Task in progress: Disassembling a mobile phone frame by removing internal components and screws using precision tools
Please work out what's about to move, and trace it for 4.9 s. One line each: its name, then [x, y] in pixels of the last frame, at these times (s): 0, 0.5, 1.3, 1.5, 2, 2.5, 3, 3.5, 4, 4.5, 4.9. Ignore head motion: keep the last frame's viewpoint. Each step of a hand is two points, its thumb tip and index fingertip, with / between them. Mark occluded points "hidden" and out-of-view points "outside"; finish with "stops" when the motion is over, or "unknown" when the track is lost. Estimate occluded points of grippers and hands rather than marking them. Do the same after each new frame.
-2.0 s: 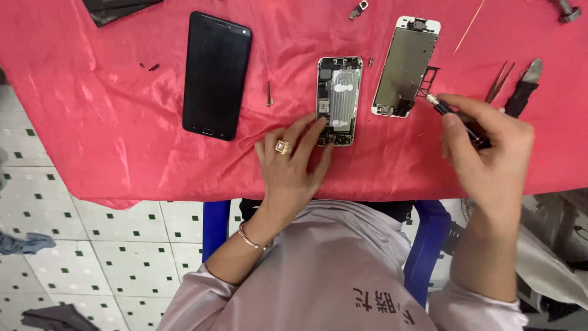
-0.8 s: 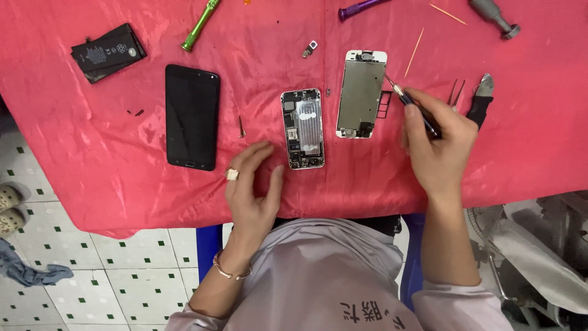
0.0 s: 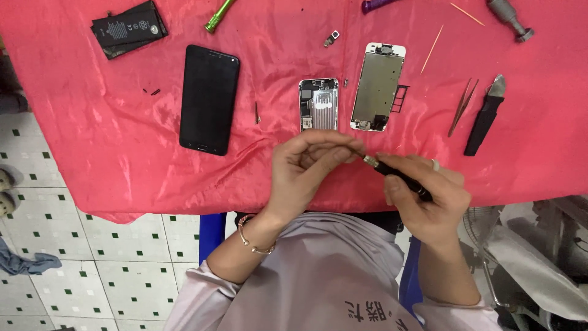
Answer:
black precision screwdriver: [393, 175] [386, 196] [390, 210] [390, 207] [391, 217] [368, 201] [340, 146] [315, 130] [310, 126] [306, 126] [301, 123]
left hand: [347, 153]/[350, 134] [338, 174]/[338, 161] [334, 196]/[344, 185] [328, 198]/[340, 189] [328, 218]/[334, 200] [320, 196]/[320, 187] [304, 182]/[302, 156] [316, 185]/[296, 129] [313, 183]/[290, 127] [310, 183]/[285, 127] [287, 170]/[284, 147]
right hand: [387, 172]/[384, 161] [383, 195]/[377, 186] [390, 204]/[380, 194] [389, 203]/[379, 193] [388, 213]/[373, 201] [355, 206]/[352, 194] [335, 147]/[333, 136] [311, 131]/[311, 121] [305, 128]/[307, 118] [302, 127]/[299, 115] [293, 125]/[312, 118]

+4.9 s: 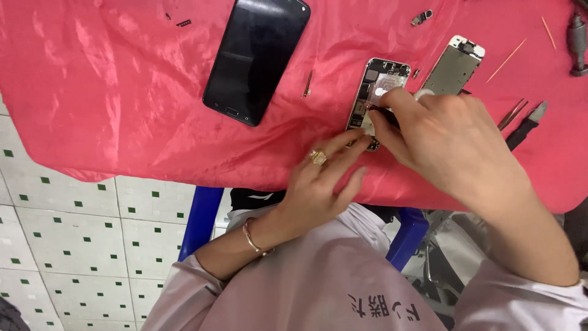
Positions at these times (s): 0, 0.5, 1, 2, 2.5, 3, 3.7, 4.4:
black precision screwdriver: [386, 114] [374, 112] hidden hidden hidden hidden hidden [485, 123]
open phone frame with internal components: [378, 104] [373, 103] [369, 102] stops
left hand: [362, 166]/[367, 140] [354, 153]/[357, 130] [357, 161]/[360, 133] [356, 156]/[364, 136] [353, 157]/[358, 134] [354, 154]/[351, 132] [355, 153]/[343, 121] [359, 153]/[352, 122]
right hand: [376, 114]/[401, 111] [376, 117]/[396, 104] [363, 114]/[396, 107] [388, 107]/[377, 99] [344, 122]/[393, 108] [392, 112]/[395, 124] [385, 107]/[386, 112] [458, 115]/[459, 105]

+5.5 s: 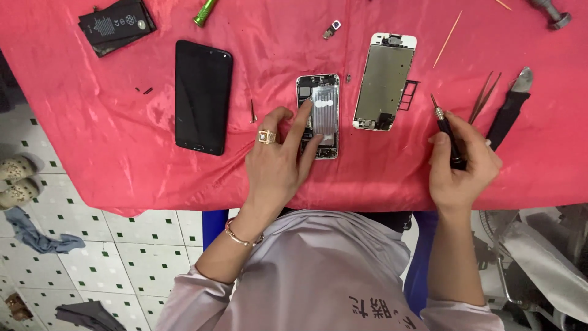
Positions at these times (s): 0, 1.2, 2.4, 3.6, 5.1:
black precision screwdriver: [447, 133] [448, 131] [447, 127] [447, 128] [437, 127]
open phone frame with internal components: [318, 117] [315, 116] [316, 116] [305, 145] [303, 148]
left hand: [319, 136]/[306, 104] [300, 159]/[296, 157] [336, 153]/[302, 121] [291, 182]/[269, 140] [282, 167]/[277, 156]
right hand: [447, 133]/[447, 116] [446, 130]/[448, 113] [443, 129]/[452, 113] [443, 129]/[449, 114] [434, 131]/[441, 116]

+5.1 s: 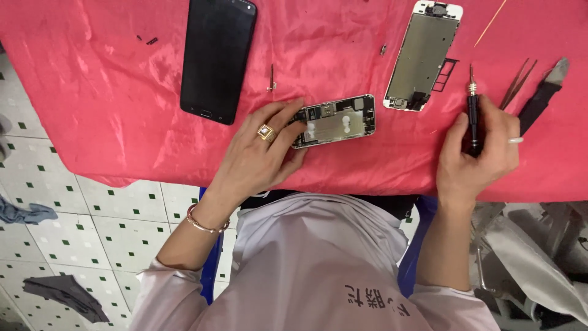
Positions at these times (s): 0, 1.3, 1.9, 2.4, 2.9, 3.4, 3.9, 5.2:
black precision screwdriver: [473, 110] [465, 112] [465, 112] [465, 112] [465, 112] [470, 117] [460, 108] [463, 109]
open phone frame with internal components: [331, 121] [324, 123] [325, 123] [324, 122] [345, 119] [339, 120] [339, 118] [341, 116]
left hand: [304, 141]/[301, 128] [296, 143]/[302, 125] [294, 141]/[304, 126] [298, 147]/[310, 123] [311, 150]/[331, 118] [306, 147]/[329, 111] [311, 143]/[319, 101] [285, 116]/[323, 96]
right hand: [471, 114]/[484, 98] [327, 138]/[333, 102] [328, 140]/[334, 103] [330, 148]/[337, 114] [430, 143]/[437, 134] [456, 122]/[471, 111] [458, 116]/[475, 102] [460, 119]/[473, 102]

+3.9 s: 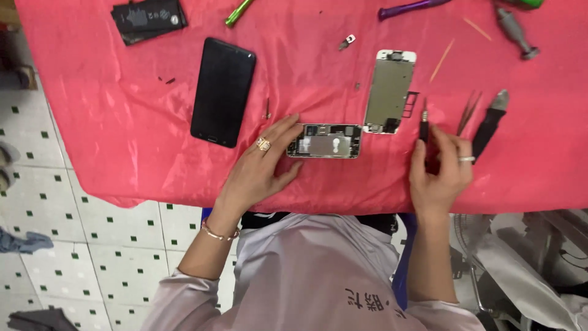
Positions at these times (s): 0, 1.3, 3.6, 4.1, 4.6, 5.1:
black precision screwdriver: [424, 131] [427, 132] [428, 129] [342, 150] [332, 135] [338, 136]
left hand: [301, 161]/[305, 127] [278, 140]/[308, 123] unknown
right hand: [421, 138]/[431, 126] [423, 140]/[431, 126] [424, 136]/[432, 124] [350, 159]/[350, 145] [334, 141]/[332, 127] [340, 143]/[337, 130]

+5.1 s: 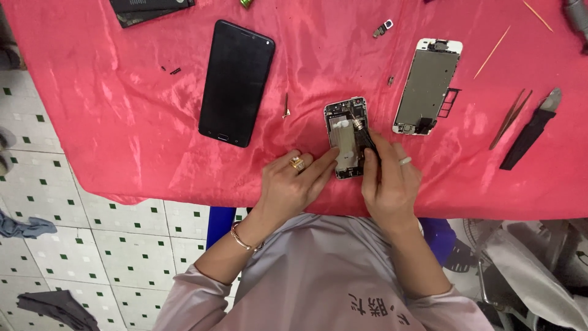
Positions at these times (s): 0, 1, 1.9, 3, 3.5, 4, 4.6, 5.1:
black precision screwdriver: [365, 137] [516, 146] [500, 136] [508, 132] [519, 124] [507, 128] [494, 134] [516, 146]
tiny metal bracket: [379, 33] [379, 33] [379, 33] hidden hidden [360, 127] [362, 153] [342, 162]
left hand: [330, 162]/[337, 154] [338, 161]/[335, 145] [340, 159]/[334, 145] [388, 39]/[379, 34] [390, 38]/[388, 33] [369, 132]/[369, 123] [362, 162]/[362, 151] [360, 177]/[354, 166]
right hand: [370, 148]/[367, 134] [507, 158]/[517, 133] [474, 146]/[501, 128] [475, 145]/[498, 130] [478, 144]/[503, 128] [474, 144]/[499, 128] [472, 145]/[498, 128] [364, 229]/[381, 200]

